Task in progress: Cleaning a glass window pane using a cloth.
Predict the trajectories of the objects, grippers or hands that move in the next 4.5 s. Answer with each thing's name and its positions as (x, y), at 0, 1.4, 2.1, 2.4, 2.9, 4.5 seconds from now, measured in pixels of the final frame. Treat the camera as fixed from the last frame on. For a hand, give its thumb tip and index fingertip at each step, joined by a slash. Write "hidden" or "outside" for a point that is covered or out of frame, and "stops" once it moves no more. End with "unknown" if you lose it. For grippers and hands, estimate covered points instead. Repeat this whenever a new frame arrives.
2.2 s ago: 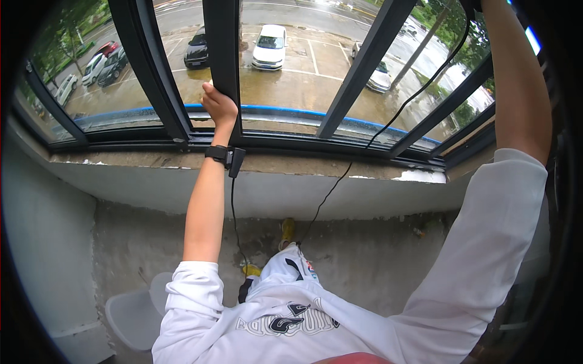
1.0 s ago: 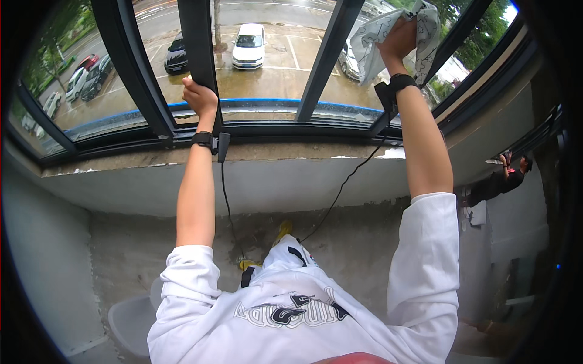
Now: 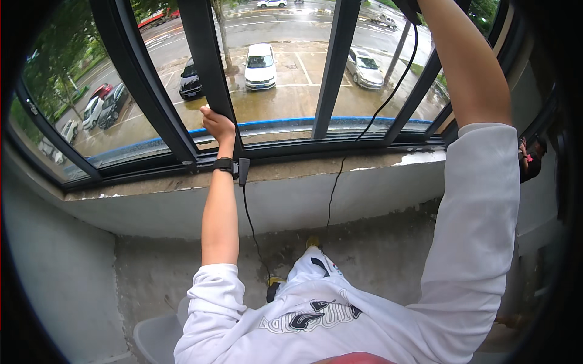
white floral-patterned cloth: hidden (396, 34) (399, 103) (339, 99) (271, 137) (357, 135)
left hand: (202, 107)/(218, 112) (204, 108)/(217, 111) (208, 113)/(222, 112) (200, 117)/(214, 115) (194, 121)/(202, 123) (183, 123)/(197, 123)

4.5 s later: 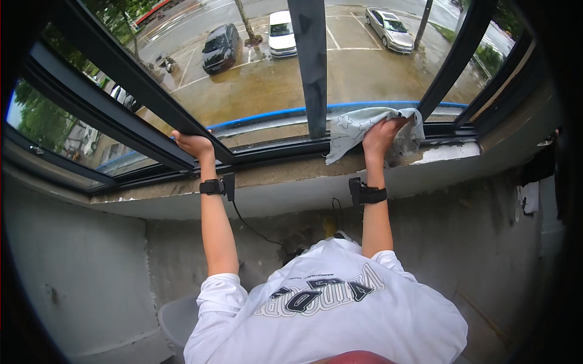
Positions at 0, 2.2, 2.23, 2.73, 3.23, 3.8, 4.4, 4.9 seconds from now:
white floral-patterned cloth: (373, 130) (430, 89) (427, 90) (284, 100) (448, 42) (249, 76) (413, 36) (353, 39)
left hand: (178, 130)/(196, 125) (190, 129)/(211, 126) (191, 128)/(212, 125) (188, 127)/(206, 126) (187, 128)/(206, 128) (195, 123)/(208, 122) (186, 126)/(205, 127) (186, 126)/(205, 126)
right hand: (389, 116)/(412, 117) (424, 63)/(440, 49) (425, 62)/(445, 49) (268, 114)/(263, 94) (439, 21)/(455, 6) (232, 96)/(232, 79) (400, 8)/(412, 3) (320, 27)/outside

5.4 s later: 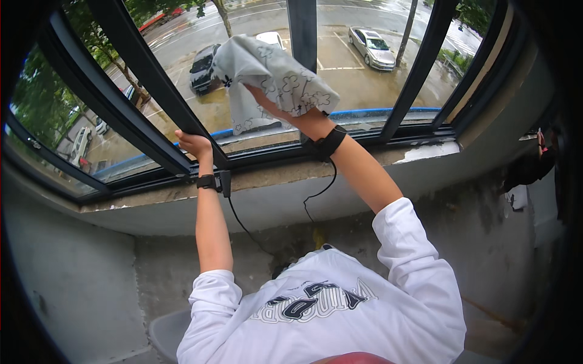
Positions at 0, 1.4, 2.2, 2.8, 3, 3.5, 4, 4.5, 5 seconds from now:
white floral-patterned cloth: (269, 82) (277, 93) outside outside outside outside outside outside outside
right hand: (258, 86)/(260, 75) (280, 103)/(283, 87) unknown

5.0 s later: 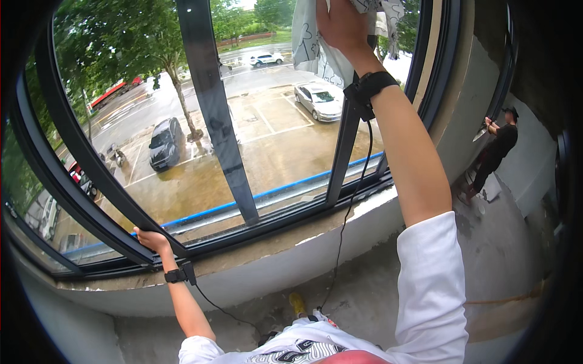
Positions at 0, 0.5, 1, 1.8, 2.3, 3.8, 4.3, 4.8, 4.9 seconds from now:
white floral-patterned cloth: (339, 35) (340, 40) (366, 28) (357, 25) (357, 29) (347, 41) outside outside outside
left hand: (135, 228)/(147, 228) (138, 225)/(146, 226) (143, 222)/(149, 221) (140, 227)/(153, 227) (140, 226)/(151, 225) (146, 223)/(155, 219) (144, 227)/(157, 226) stops
right hand: outside (321, 13)/outside outside outside (337, 13)/outside (331, 22)/outside outside outside outside

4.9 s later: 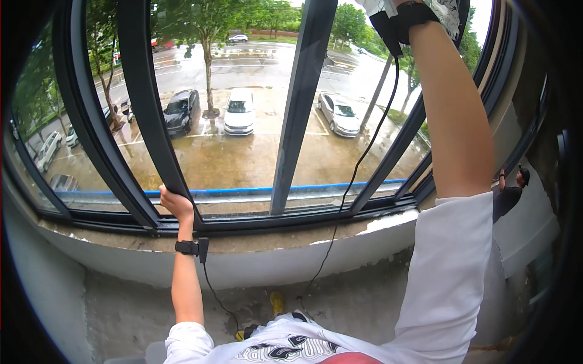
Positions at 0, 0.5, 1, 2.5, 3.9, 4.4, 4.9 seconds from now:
white floral-patterned cloth: (414, 9) (368, 31) (326, 72) outside outside outside (207, 23)
left hand: (160, 187)/(174, 188) (164, 182)/(172, 182) (167, 177)/(177, 178) (167, 182)/(181, 182) (166, 185)/(179, 185) (166, 185)/(181, 183) (150, 188)/(160, 189)
right hand: outside outside (303, 52)/(312, 22) unknown

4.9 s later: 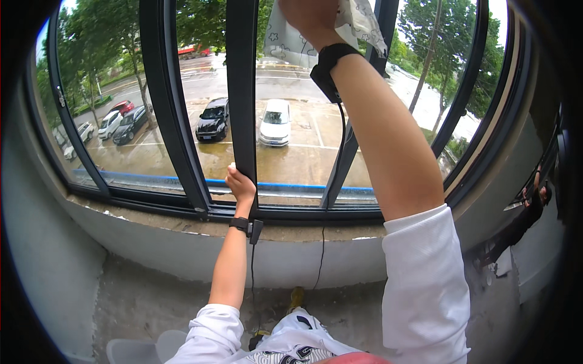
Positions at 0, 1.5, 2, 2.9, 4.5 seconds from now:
white floral-patterned cloth: (314, 32) hidden (417, 66) (410, 115) (400, 86)
left hand: (231, 166)/(238, 170) (244, 163)/(253, 167) (238, 164)/(242, 168) (320, 113)/(318, 87) (440, 40)/(448, 19)
right hand: outside outside (474, 4)/outside (394, 124)/(395, 110) (370, 101)/(370, 96)

